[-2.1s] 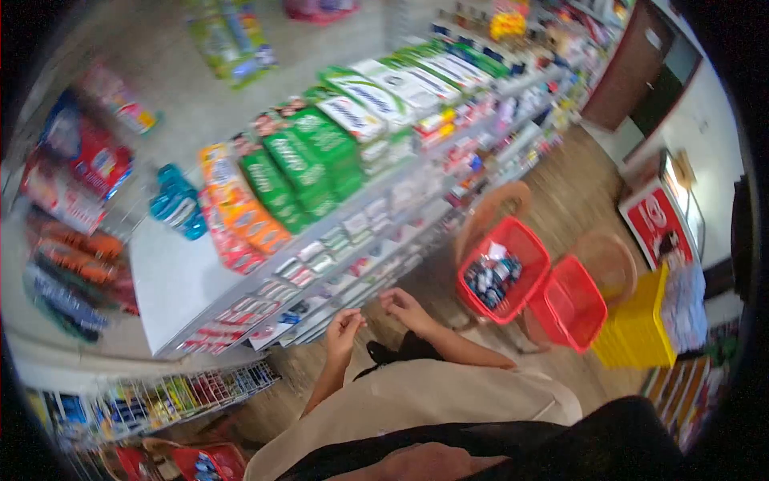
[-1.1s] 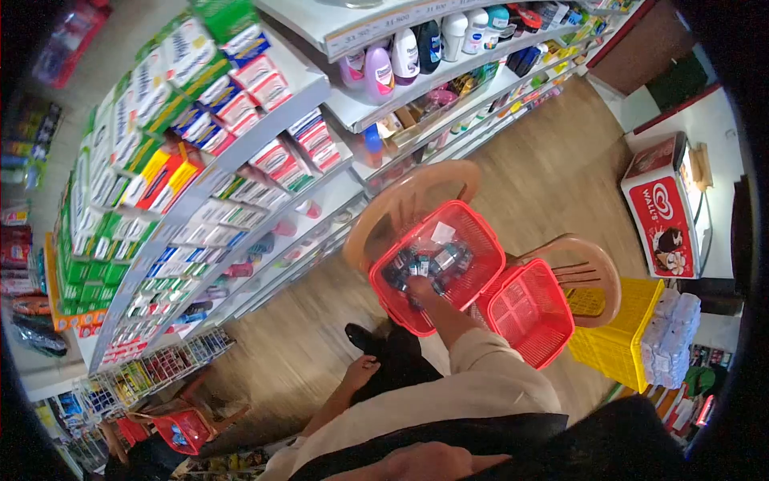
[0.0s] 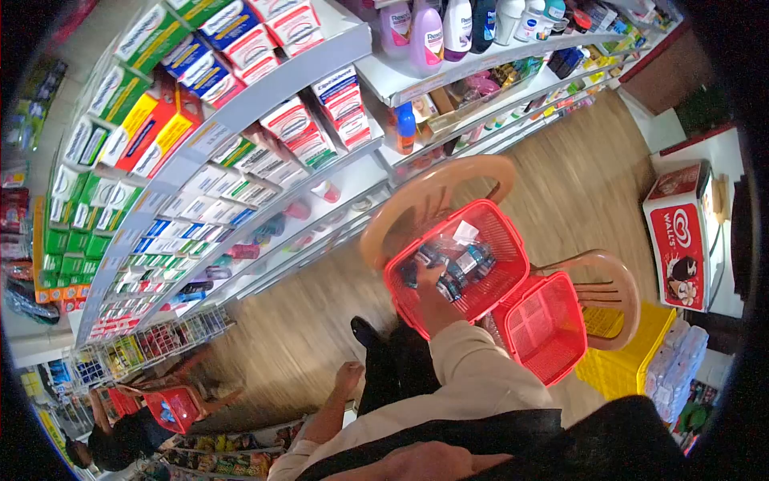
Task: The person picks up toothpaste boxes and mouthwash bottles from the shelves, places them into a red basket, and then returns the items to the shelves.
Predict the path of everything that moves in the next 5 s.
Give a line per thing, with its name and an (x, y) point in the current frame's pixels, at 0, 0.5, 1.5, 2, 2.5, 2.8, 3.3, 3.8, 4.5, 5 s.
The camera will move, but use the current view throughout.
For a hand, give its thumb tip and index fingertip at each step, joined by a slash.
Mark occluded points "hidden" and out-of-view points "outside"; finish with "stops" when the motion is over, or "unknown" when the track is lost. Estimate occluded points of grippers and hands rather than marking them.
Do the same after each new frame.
teal Listerine mouthwash bottle: (430, 257) (429, 280) (70, 371) (36, 286) (47, 268) (48, 263) stops
left hand: (364, 363)/(358, 360) (356, 367)/(348, 364) (96, 386)/(84, 366) (46, 300)/(43, 281) (58, 284)/(54, 267) (60, 280)/(56, 268) (61, 275)/(58, 263) (94, 354)/(91, 356) (99, 331)/(91, 335) (98, 331)/(91, 336)
right hand: (415, 255)/(437, 257) (425, 293)/(422, 287) (65, 410)/(43, 372) (23, 300)/(13, 274) (33, 276)/(27, 254) (35, 270)/(29, 252) (35, 263)/(28, 244) (98, 377)/(94, 367) (133, 360)/(134, 353) (138, 360)/(139, 353)

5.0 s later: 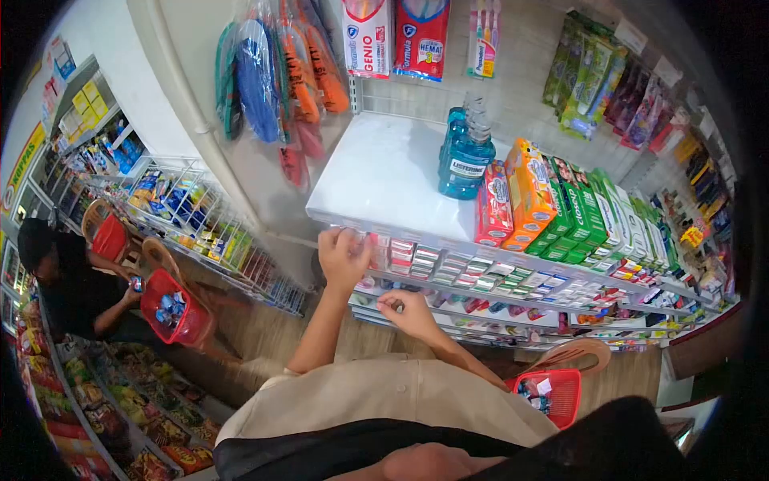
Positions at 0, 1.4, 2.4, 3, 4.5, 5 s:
red and white Pepsodent toothpaste box: (359, 240) (352, 292) (406, 311) (406, 312) (402, 311) (401, 308)
red and white Pepsodent toothpaste box: hidden hidden (358, 242) (360, 243) (358, 252) (356, 258)
left hand: (367, 238)/(353, 230) (313, 328)/(308, 312) (367, 252)/(358, 241) (368, 249)/(351, 245) (365, 270)/(345, 267) (366, 275)/(346, 271)
right hand: (379, 304)/(381, 299) (353, 319)/(345, 292) (401, 341)/(400, 309) (402, 341)/(400, 309) (397, 341)/(396, 310) (396, 338)/(394, 307)

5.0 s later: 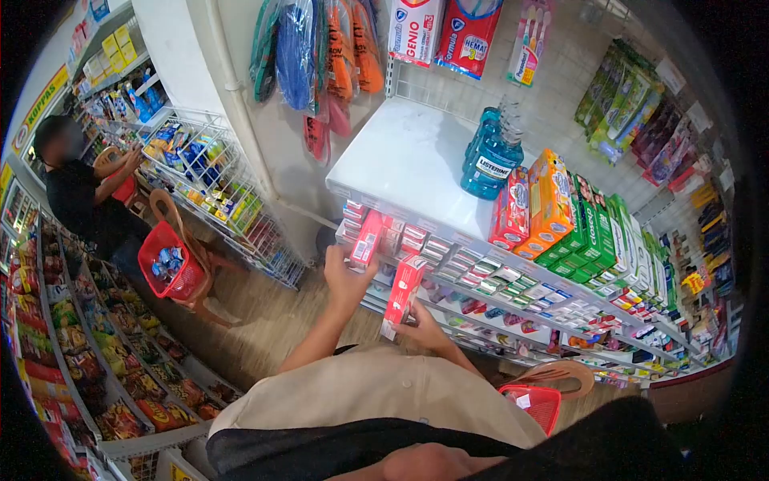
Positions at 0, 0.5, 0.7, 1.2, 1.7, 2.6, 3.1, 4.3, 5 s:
red and white Pepsodent toothpaste box: (402, 296) (395, 294) (393, 295) (388, 305) (397, 332) (417, 400) (402, 381) (397, 317) (431, 331)
red and white Pepsodent toothpaste box: (368, 238) (363, 248) (363, 248) (353, 269) (374, 330) (389, 355) (390, 371) (375, 306) (413, 319)
left hand: (374, 257)/(355, 249) (366, 273)/(347, 253) (367, 275)/(352, 246) (349, 304)/(335, 281) (370, 365)/(365, 343) (376, 349)/(407, 356) (388, 371)/(408, 375) (387, 329)/(402, 309) (360, 246)/(342, 221)
right hand: (393, 325)/(395, 294) (386, 325)/(390, 292) (384, 326)/(387, 293) (381, 337)/(382, 301) (389, 346)/(395, 322) (440, 411)/(431, 386) (420, 385)/(397, 375) (399, 350)/(393, 326) (417, 353)/(413, 337)

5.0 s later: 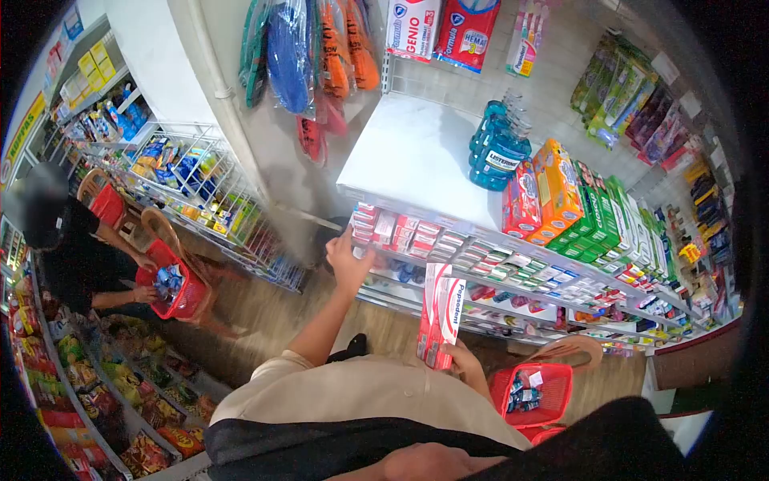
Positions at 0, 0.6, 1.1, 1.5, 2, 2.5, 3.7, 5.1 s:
red and white Pepsodent toothpaste box: (448, 322) (453, 327) (453, 329) (454, 327) (458, 331) (457, 333) (452, 329) (401, 295)
red and white Pepsodent toothpaste box: (430, 313) (436, 318) (436, 320) (436, 318) (441, 323) (441, 324) (437, 322) (382, 274)
left hand: (371, 246)/(351, 223) (369, 243)/(353, 225) (367, 241)/(350, 226) (367, 238)/(349, 225) (368, 237)/(352, 228) (369, 237)/(350, 227) (370, 234)/(358, 222) (363, 264)/(349, 240)
right hand: (438, 346)/(431, 329) (443, 350)/(438, 333) (444, 349)/(439, 335) (445, 348)/(439, 335) (449, 353)/(445, 338) (449, 354)/(443, 340) (442, 351)/(437, 337) (397, 327)/(394, 291)

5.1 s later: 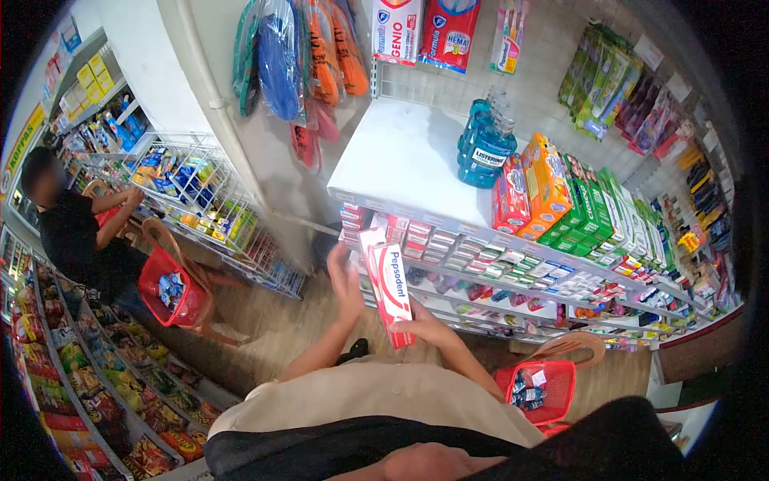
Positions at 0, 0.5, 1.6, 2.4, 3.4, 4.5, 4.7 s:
red and white Pepsodent toothpaste box: (394, 295) (384, 271) (372, 250) (375, 239) (375, 236) (371, 227) (374, 225)
red and white Pepsodent toothpaste box: (375, 274) (371, 257) hidden (362, 244) (362, 246) (366, 244) (370, 239)
left hand: (355, 264)/(342, 242) (353, 219)/(339, 199) (355, 216)/(347, 199) (355, 248)/(369, 251) (372, 265)/(335, 201) (372, 235)/(348, 198) (373, 235)/(349, 198)
right hand: (390, 326)/(388, 291) (374, 299)/(381, 278) (365, 261)/(377, 253) (357, 270)/(388, 241) (362, 269)/(376, 244) (357, 248)/(377, 230) (360, 239)/(384, 223)

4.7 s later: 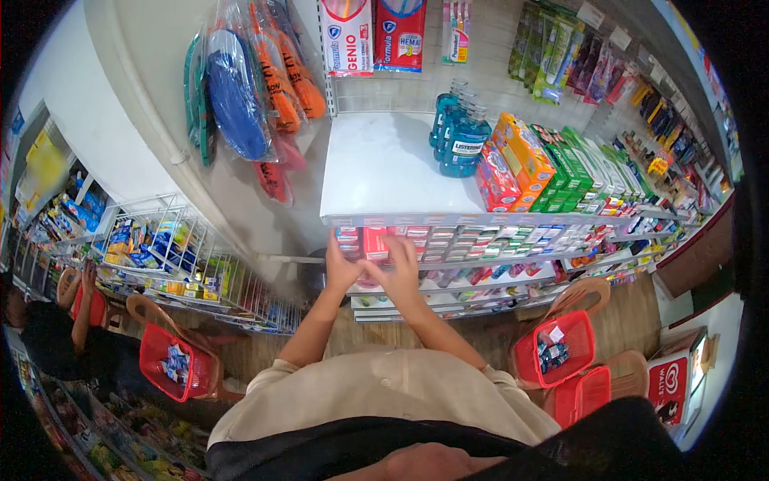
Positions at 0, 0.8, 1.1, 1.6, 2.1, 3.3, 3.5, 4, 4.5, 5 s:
left hand: (370, 251)/(336, 222) (372, 248)/(338, 223) (370, 248)/(337, 223) (369, 246)/(341, 225) (369, 244)/(347, 224) (370, 262)/(333, 241) (387, 271)/(377, 253) (429, 339)/(424, 318) (536, 268)/(536, 250) (525, 199)/(502, 166)
right hand: (364, 259)/(384, 237) (366, 245)/(385, 228) (365, 245)/(384, 228) (368, 245)/(384, 228) (370, 243)/(383, 228) (395, 260)/(399, 245) (416, 252)/(420, 246) (558, 253)/(558, 252) (620, 241)/(617, 242) (596, 232)/(594, 235)

